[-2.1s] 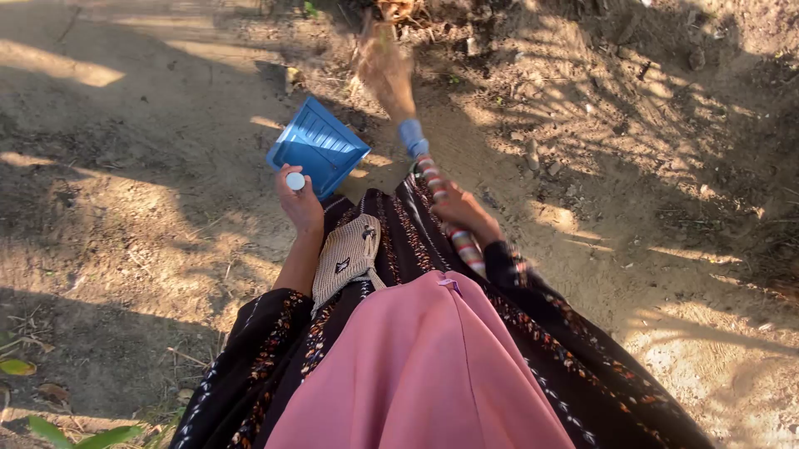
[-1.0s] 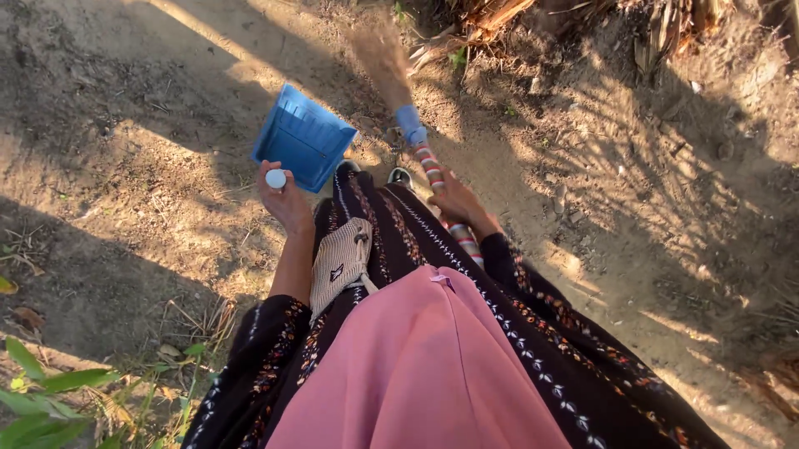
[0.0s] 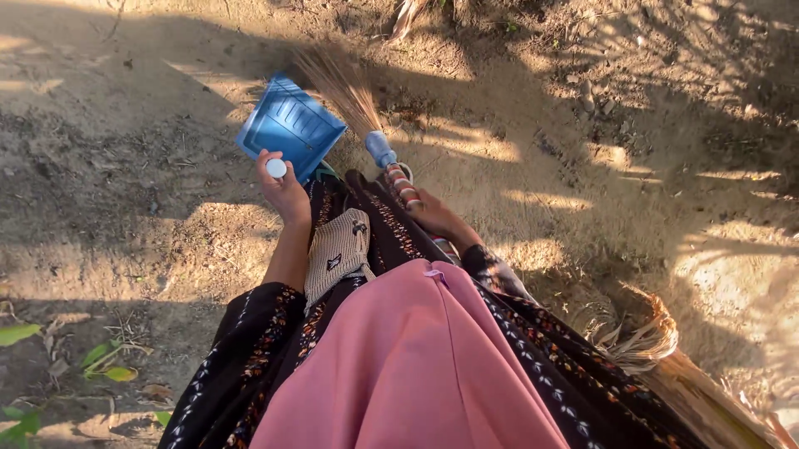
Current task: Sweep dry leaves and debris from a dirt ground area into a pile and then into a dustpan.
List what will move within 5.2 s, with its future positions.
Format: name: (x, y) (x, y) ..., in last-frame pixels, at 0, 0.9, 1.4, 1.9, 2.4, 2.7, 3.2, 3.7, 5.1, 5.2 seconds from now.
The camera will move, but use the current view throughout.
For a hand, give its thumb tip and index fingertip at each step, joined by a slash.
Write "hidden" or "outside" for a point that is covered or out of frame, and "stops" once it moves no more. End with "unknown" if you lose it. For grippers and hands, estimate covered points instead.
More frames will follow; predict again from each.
blue long-handled dustpan: (291, 127) (283, 150) (234, 133) (235, 151) (229, 171) (251, 148) (296, 136) (295, 163) (313, 249) (308, 245)
straw broom with striped handle: (381, 150) (416, 174) (393, 140) (345, 122) (333, 107) (409, 53) outside (407, 91) (320, 92) (339, 113)
left hand: (289, 161)/(277, 153) (285, 181)/(269, 173) (254, 176)/(232, 172) (245, 185)/(223, 178) (250, 193)/(235, 190) (273, 175)/(249, 179) (319, 175)/(295, 178) (317, 192)/(301, 192) (344, 254)/(332, 264) (342, 246)/(329, 258)
right hand: (410, 211)/(410, 188) (431, 238)/(441, 213) (416, 212)/(420, 191) (381, 195)/(385, 168) (390, 159)/(383, 134) (443, 106)/(438, 92) (432, 46)/(428, 25) (460, 143)/(453, 119) (392, 87)/(368, 64) (409, 95)/(390, 82)

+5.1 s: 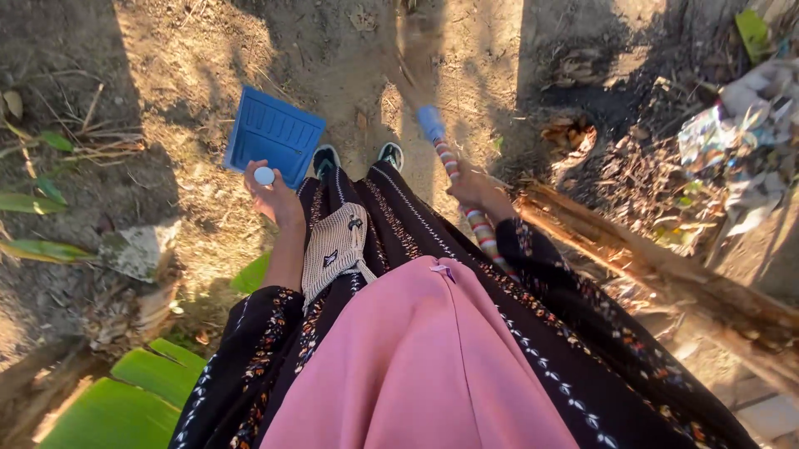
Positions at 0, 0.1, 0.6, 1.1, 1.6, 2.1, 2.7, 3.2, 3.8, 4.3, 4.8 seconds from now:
blue long-handled dustpan: (273, 136) (278, 130) (295, 127) (318, 104) (335, 78) (328, 56) outside outside outside outside outside
straw broom with striped handle: (431, 123) (415, 143) (485, 97) (493, 103) (488, 100) (409, 82) (410, 28) (507, 26) (552, 37) (594, 44) (623, 57)
left hand: (276, 172)/(260, 161) (286, 168)/(269, 156) (319, 167)/(308, 157) (324, 148)/(306, 135) (329, 135)/(317, 124) (320, 91)/(312, 76) (324, 36)/(311, 9) (342, 30)/(334, 10) (400, 18)/outside (429, 19)/outside outside
right hand: (449, 188)/(459, 163) (445, 204)/(449, 184) (505, 155)/(509, 141) (510, 165)/(514, 138) (494, 161)/(503, 143) (427, 139)/(432, 118) (421, 100)/(432, 81) (498, 99)/(510, 84) (545, 111)/(554, 94) (586, 114)/(594, 97) (607, 117)/(611, 115)

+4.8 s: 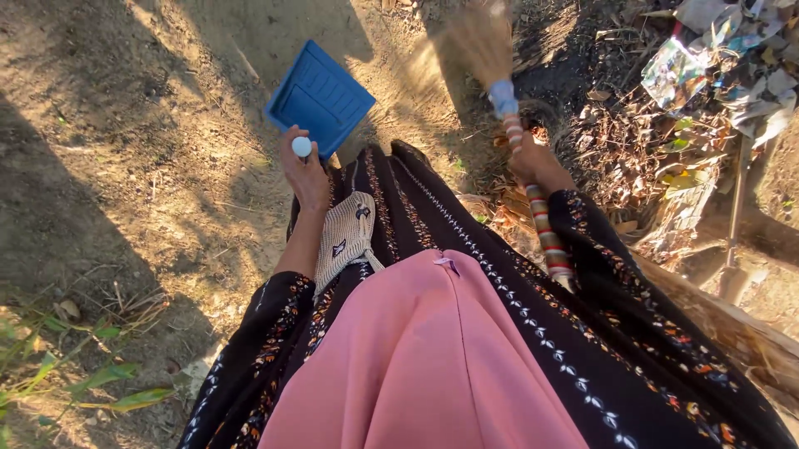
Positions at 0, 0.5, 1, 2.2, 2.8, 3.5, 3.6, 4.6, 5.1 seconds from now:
blue long-handled dustpan: (318, 100) (259, 53) outside outside outside outside outside outside outside
straw broom with striped handle: (503, 100) (436, 98) (341, 71) outside outside outside outside outside outside
left hand: (314, 145)/(301, 130) (269, 95)/(255, 80) (218, 40)/(200, 21) outside outside outside outside outside outside
right hand: (511, 162)/(518, 153) (446, 157)/(451, 144) (364, 138)/(376, 113) (417, 50)/(431, 31) outside outside outside outside outside

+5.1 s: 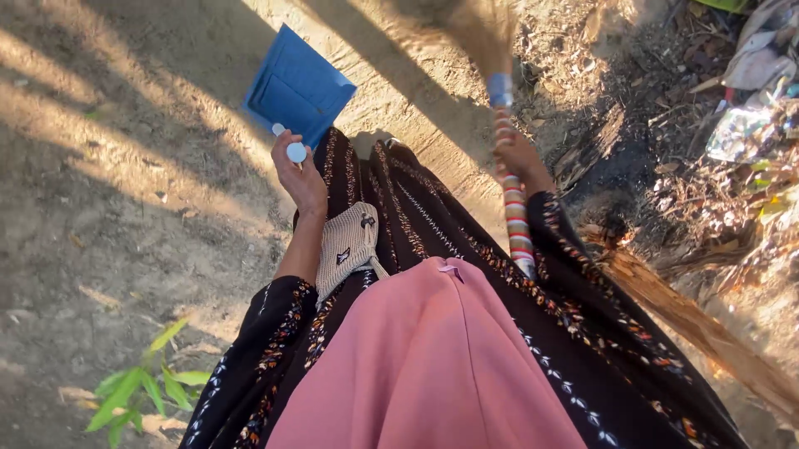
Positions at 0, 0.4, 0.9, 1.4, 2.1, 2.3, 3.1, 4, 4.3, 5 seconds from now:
blue long-handled dustpan: (297, 90) (298, 21) outside outside outside outside outside outside outside outside
straw broom with striped handle: (499, 92) (432, 133) (385, 40) (486, 5) outside (475, 9) outside outside outside outside
left hand: (307, 148)/(298, 136) (293, 66)/(283, 46) (265, 5)/outside outside outside outside outside outside outside outside
right hand: (491, 157)/(490, 147) (434, 197)/(443, 175) (378, 122)/(393, 100) (452, 83)/(464, 80) (488, 48)/(493, 43) (460, 90)/(460, 78) outside outside outside outside/(617, 12)

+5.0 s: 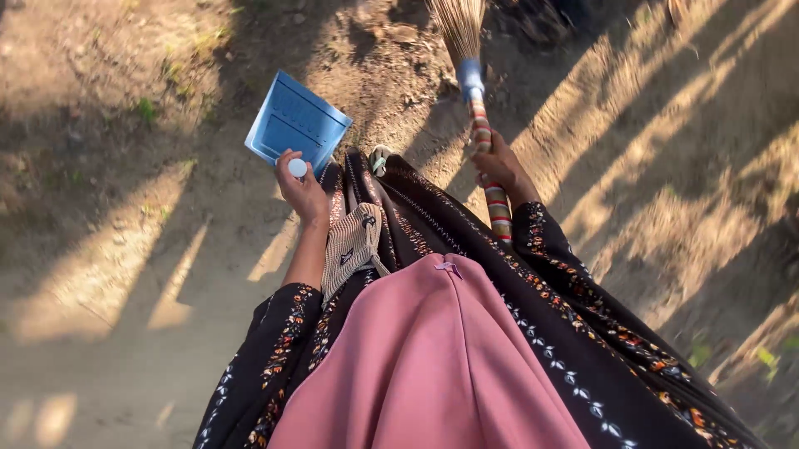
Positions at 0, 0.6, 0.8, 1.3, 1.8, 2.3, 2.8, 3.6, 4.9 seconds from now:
blue long-handled dustpan: (297, 123) (338, 101) (339, 103) (315, 102) (296, 95) (364, 85) (421, 82) (437, 69) (355, 3)
straw broom with striped handle: (471, 81) (425, 119) (451, 155) (372, 89) (362, 105) (509, 169) (488, 116) (551, 123) (488, 44)
left hand: (310, 164)/(296, 154) (325, 129)/(320, 116) (327, 130)/(325, 115) (299, 121)/(293, 107) (294, 122)/(287, 105) (344, 107)/(340, 92) (401, 108)/(399, 90) (417, 103)/(412, 85) (348, 44)/(338, 26)
right hand: (473, 157)/(478, 132) (410, 181)/(417, 173) (429, 211)/(431, 208) (363, 175)/(378, 155) (357, 178)/(367, 168) (480, 209)/(485, 211) (483, 193)/(489, 175) (536, 188)/(543, 174) (477, 103)/(481, 96)

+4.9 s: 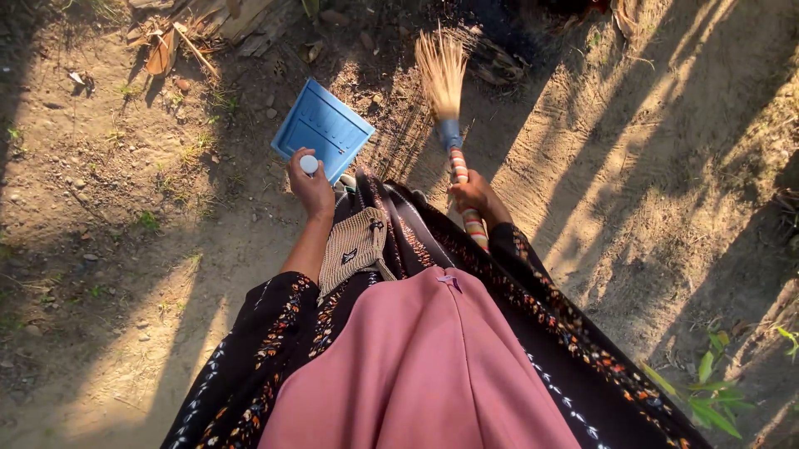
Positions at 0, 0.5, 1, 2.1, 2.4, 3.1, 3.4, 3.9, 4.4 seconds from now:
blue long-handled dustpan: (322, 130) (305, 147) (301, 155) (347, 173) (336, 188) (268, 199) (262, 170) (278, 179) (329, 153)
straw broom with striped handle: (449, 133) (449, 129) (387, 101) (464, 88) (415, 97) (370, 79) (385, 87) (366, 108) (417, 99)
left hand: (322, 163)/(310, 153) (314, 169)/(301, 161) (309, 181)/(295, 173) (364, 202)/(350, 201) (349, 211)/(336, 210) (292, 212)/(276, 209) (276, 201)/(259, 199) (294, 199)/(279, 194) (329, 175)/(316, 169)
right hand: (448, 187)/(452, 177) (455, 193)/(459, 175) (419, 177)/(420, 157) (520, 133)/(513, 125) (473, 146)/(461, 119) (415, 142)/(412, 119) (427, 117)/(430, 104) (411, 151)/(412, 134) (459, 149)/(456, 126)

